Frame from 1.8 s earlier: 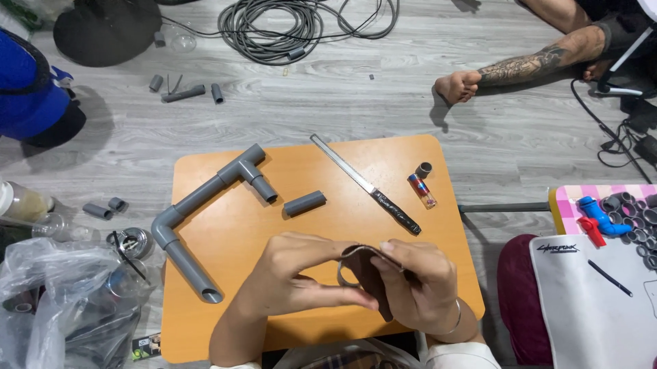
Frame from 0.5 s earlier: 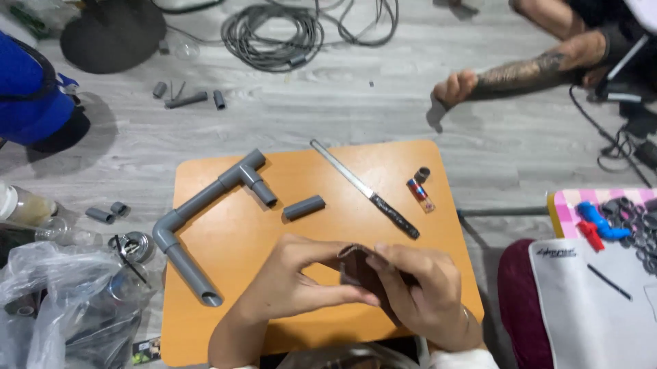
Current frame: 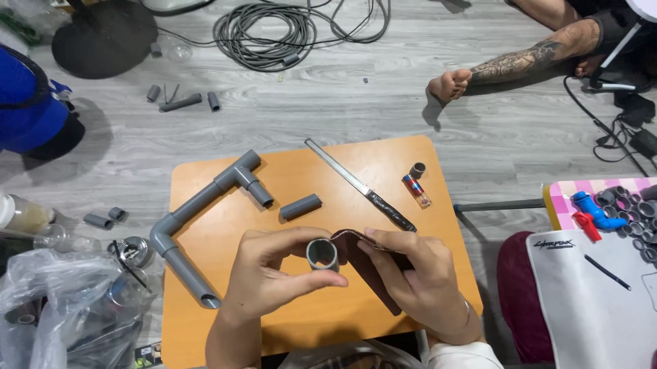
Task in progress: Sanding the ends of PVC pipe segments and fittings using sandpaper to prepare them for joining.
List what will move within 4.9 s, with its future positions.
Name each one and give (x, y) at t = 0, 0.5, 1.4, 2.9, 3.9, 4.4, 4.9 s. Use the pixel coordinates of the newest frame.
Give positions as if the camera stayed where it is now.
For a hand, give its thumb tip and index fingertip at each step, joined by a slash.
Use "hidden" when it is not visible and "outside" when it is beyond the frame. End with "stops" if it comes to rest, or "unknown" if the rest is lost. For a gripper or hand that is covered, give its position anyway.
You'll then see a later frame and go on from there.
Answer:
short gray PVC pipe piece: (322, 256) (339, 273) (347, 285) hidden (323, 284) (336, 277) (329, 271)
folded dark brown sandpaper: (370, 263) (367, 278) (369, 278) (365, 280) (389, 282) (381, 278) (362, 294)
left hand: (351, 289)/(339, 251) (361, 307)/(352, 258) (367, 307)/(361, 263) (324, 267)/(340, 254) (321, 305)/(336, 270) (324, 299)/(342, 284) (328, 285)/(335, 260)
right hand: (373, 248)/(373, 234) (366, 266)/(374, 255) (372, 267)/(374, 253) (381, 278)/(364, 267) (367, 303)/(364, 306) (369, 276)/(374, 263) (369, 296)/(359, 291)

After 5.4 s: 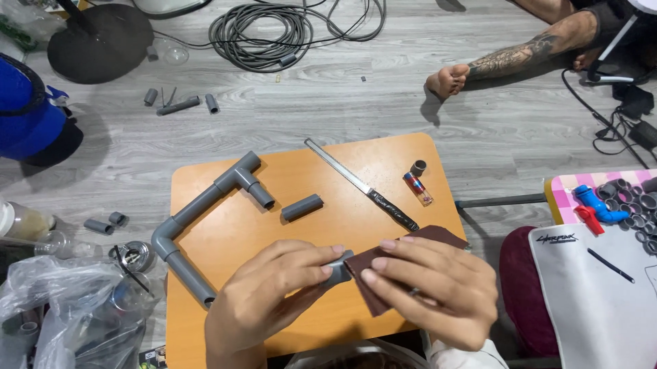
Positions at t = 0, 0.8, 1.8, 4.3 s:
short gray PVC pipe piece: (335, 270) (325, 252) (319, 252) hidden
folded dark brown sandpaper: (398, 265) (389, 267) (368, 282) (460, 306)
left hand: (327, 283)/(325, 271) (315, 269)/(318, 262) (301, 271)/(313, 262) (303, 298)/(298, 271)
right hand: (382, 278)/(367, 276) (375, 299)/(357, 288) (354, 274)/(356, 270) outside/(517, 356)

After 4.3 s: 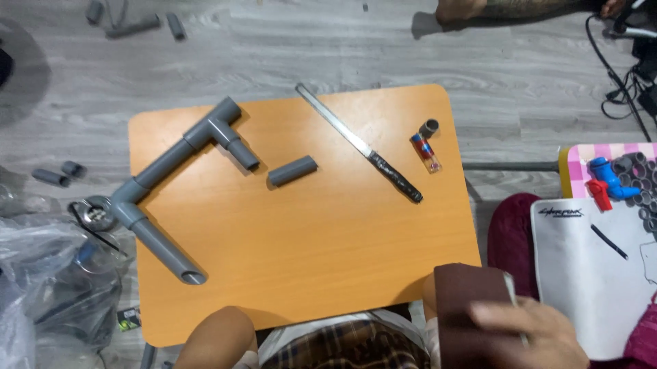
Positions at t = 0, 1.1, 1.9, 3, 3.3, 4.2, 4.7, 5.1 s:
short gray PVC pipe piece: hidden (342, 286) (346, 290) (343, 309) (339, 304) (341, 304) (341, 306) (334, 297)
folded dark brown sandpaper: (474, 311) (382, 284) (379, 293) (399, 292) (394, 296) (399, 299) (388, 298) (386, 297)
left hand: (295, 309)/(289, 274) (315, 319)/(343, 287) (319, 316)/(342, 294) outside/(337, 308) outside/(335, 305) outside/(338, 310) outside/(336, 306) (300, 365)/(330, 302)
right hand: outside (376, 287)/(382, 266) (364, 291)/(379, 283) (387, 283)/(398, 270) (374, 288)/(390, 278) (380, 290)/(394, 277) (369, 292)/(386, 279) (368, 292)/(383, 276)

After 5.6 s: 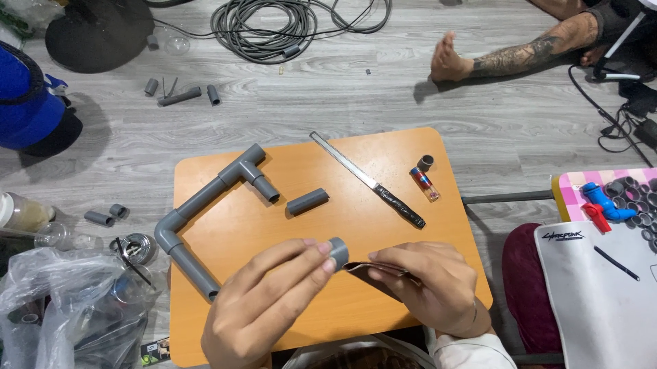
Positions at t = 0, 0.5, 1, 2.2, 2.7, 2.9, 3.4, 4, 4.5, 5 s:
short gray PVC pipe piece: (332, 255) (334, 253) (333, 254) (336, 250) (367, 223) (367, 225) (341, 240) (320, 248) (317, 248) (314, 245)
folded dark brown sandpaper: (382, 275) (380, 275) (377, 276) (421, 312) (420, 291) (419, 281) (417, 252) (380, 275) (376, 278) (367, 274)
left hand: (308, 299)/(330, 263) (307, 307)/(332, 261) (308, 321)/(335, 266) (310, 295)/(334, 254) (352, 244)/(362, 227) (360, 236)/(366, 222) (347, 256)/(351, 246) (340, 264)/(332, 246) (339, 259)/(331, 244) (339, 258)/(330, 242)
right hand: (370, 271)/(378, 257) (364, 274)/(377, 259) (360, 278)/(372, 265) (391, 290)/(411, 328) unknown

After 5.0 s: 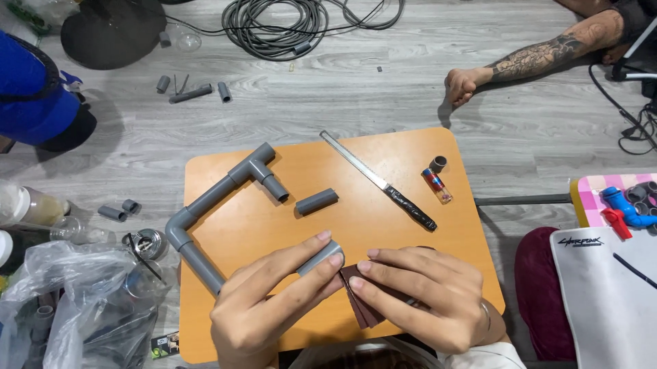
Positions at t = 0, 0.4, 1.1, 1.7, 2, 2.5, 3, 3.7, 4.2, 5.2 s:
short gray PVC pipe piece: (320, 259) (320, 265) (326, 275) (325, 270) (326, 274) (329, 277) (331, 274) (330, 275) (332, 273) (327, 283)
folded dark brown sandpaper: (375, 290) (376, 295) (384, 301) (385, 300) (386, 302) (386, 305) (390, 305) (387, 302) (389, 297) (395, 301)
left hand: (346, 272)/(337, 257) (339, 278)/(337, 264) (328, 308)/(339, 276) (339, 294)/(336, 273) (345, 289)/(337, 275) (322, 323)/(340, 280) (345, 301)/(342, 276) (324, 317)/(342, 280) (333, 307)/(344, 274) (340, 303)/(335, 285)
right hand: (370, 295)/(357, 283) (369, 296)/(361, 289) (379, 310)/(361, 301) (382, 314)/(360, 300) (377, 309)/(362, 305) (371, 310)/(361, 306) (369, 304)/(368, 305) (370, 298)/(362, 302) (376, 296)/(364, 296) (368, 320)/(363, 317)

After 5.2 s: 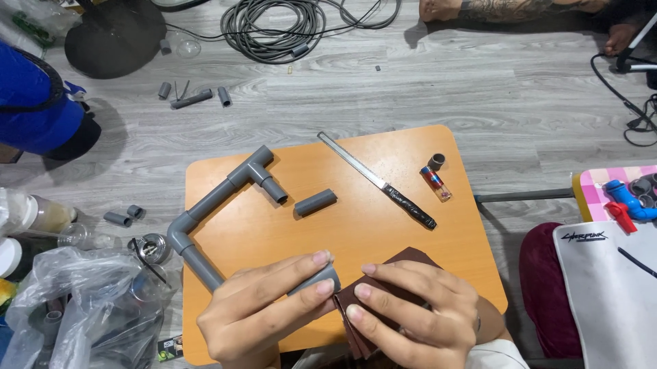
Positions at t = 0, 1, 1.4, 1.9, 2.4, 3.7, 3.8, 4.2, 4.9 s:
short gray PVC pipe piece: (317, 281) (319, 273) (327, 267) (330, 266) (344, 283) (330, 305) (327, 307) (317, 278) (336, 305)
folded dark brown sandpaper: (385, 297) (387, 295) (389, 296) (376, 296) (385, 284) (383, 300) (375, 305) (393, 272) (382, 291)
left hand: (331, 300)/(324, 282) (330, 279)/(327, 276) (330, 278)/(328, 264) (321, 287)/(349, 266) (345, 298)/(353, 284) (318, 338)/(336, 296) (309, 326)/(334, 292) (298, 242)/(323, 267) (332, 356)/(340, 288)
right hand: (359, 316)/(354, 313) (372, 303)/(372, 287) (357, 307)/(355, 295) (364, 295)/(362, 279) (381, 282)/(367, 269) (368, 293)/(361, 282) (374, 296)/(360, 286) (353, 296)/(346, 298) (367, 300)/(357, 275)

